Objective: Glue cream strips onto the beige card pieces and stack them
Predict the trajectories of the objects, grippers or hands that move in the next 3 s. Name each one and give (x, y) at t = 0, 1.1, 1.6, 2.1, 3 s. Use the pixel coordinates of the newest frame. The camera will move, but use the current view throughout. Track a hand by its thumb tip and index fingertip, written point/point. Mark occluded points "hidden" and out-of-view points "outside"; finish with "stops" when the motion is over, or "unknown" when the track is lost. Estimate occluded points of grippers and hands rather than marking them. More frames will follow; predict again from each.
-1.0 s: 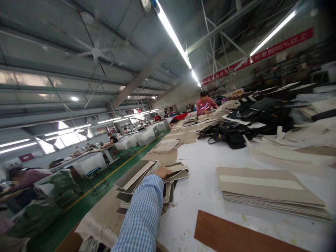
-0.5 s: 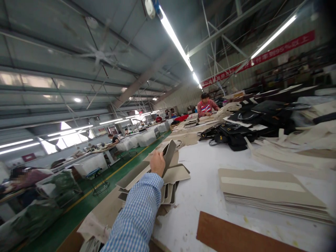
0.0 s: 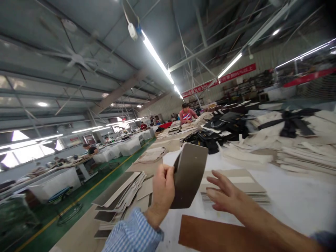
beige card piece with dark back: (189, 175) (231, 207) (263, 227) (301, 251) outside
beige card piece with dark back: (177, 168) (183, 194) (155, 180) (155, 195) (163, 194)
left hand: (169, 167)/(172, 175) (170, 182)/(173, 181) (155, 185)/(153, 180) (178, 204)/(180, 199) outside
right hand: (208, 190)/(207, 173) (226, 189)/(218, 186) unknown

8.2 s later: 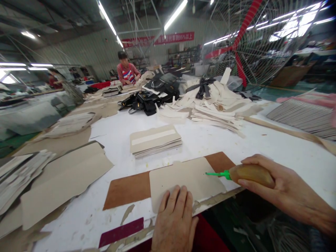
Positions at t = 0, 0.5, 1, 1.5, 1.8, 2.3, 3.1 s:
glue bottle with green nozzle: (249, 176) (236, 169) (238, 169) (234, 166) (231, 167) (203, 171) (183, 174)
right hand: (236, 177)/(239, 169) (224, 171)/(228, 165) (226, 172)/(229, 164) (224, 168)/(228, 162) (222, 170)/(225, 163) (194, 175)/(198, 168) (178, 179)/(181, 172)

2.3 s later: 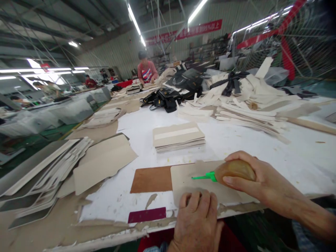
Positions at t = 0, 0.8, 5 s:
glue bottle with green nozzle: (232, 173) (208, 173) (332, 145)
left hand: (228, 221)/(216, 196) (228, 218)/(216, 196) (165, 197)/(162, 175)
right hand: (221, 175)/(225, 169) (203, 176)/(205, 170) unknown

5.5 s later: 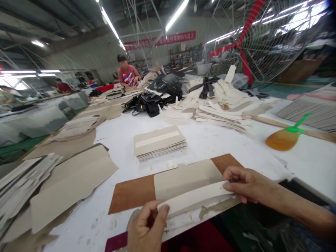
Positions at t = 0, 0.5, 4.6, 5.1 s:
cream strip: (194, 197) (189, 185) (191, 183) (193, 183)
left hand: (167, 201)/(164, 208) (161, 187)/(161, 193) (157, 192)/(163, 195) (159, 196)/(168, 194)
right hand: (218, 186)/(226, 188) (213, 175)/(217, 175) unknown

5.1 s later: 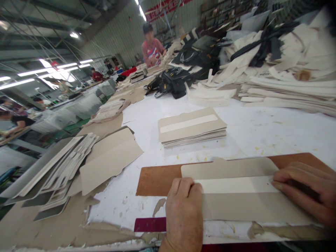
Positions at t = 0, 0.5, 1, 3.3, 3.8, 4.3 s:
beige card piece with dark back: (111, 160) (111, 160) (111, 160) (90, 155) (194, 189) (240, 162)
cream strip: (236, 185) (228, 183) (230, 183) (180, 125) stops
left hand: (187, 188)/(198, 189) (228, 231)/(210, 185) (217, 228)/(196, 188) (89, 161)/(91, 161) (161, 194)/(164, 168) (138, 214)/(139, 199)

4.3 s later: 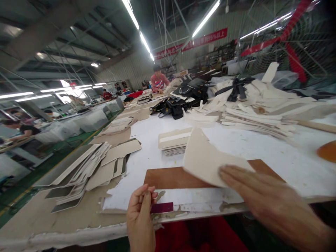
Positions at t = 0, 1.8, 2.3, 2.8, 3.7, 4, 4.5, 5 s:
beige card piece with dark back: (215, 161) (207, 182) stops
glue bottle with green nozzle: (328, 150) hidden hidden hidden (283, 181) (275, 180) (282, 180) (269, 177)
left hand: (149, 189)/(147, 187) (204, 204)/(204, 195) unknown

